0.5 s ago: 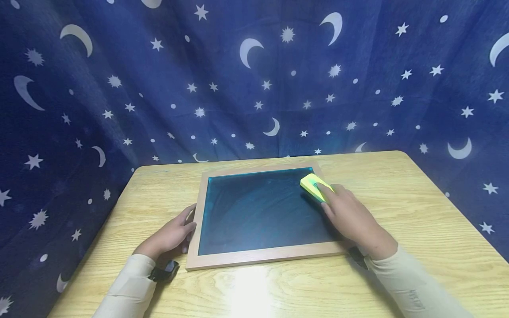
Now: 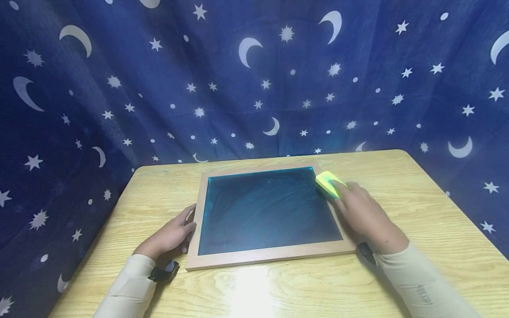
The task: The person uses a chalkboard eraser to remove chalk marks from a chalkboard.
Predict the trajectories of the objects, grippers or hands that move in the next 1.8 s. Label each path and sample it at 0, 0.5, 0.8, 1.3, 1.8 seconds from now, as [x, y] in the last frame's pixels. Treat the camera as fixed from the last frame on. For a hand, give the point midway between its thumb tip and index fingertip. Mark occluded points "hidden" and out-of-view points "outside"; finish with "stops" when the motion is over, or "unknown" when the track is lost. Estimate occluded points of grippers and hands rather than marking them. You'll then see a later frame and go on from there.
yellow and green chalkboard eraser: [331, 185] [339, 185] [343, 186] stops
right hand: [337, 189] [346, 189] [349, 189] [350, 190] [350, 196]

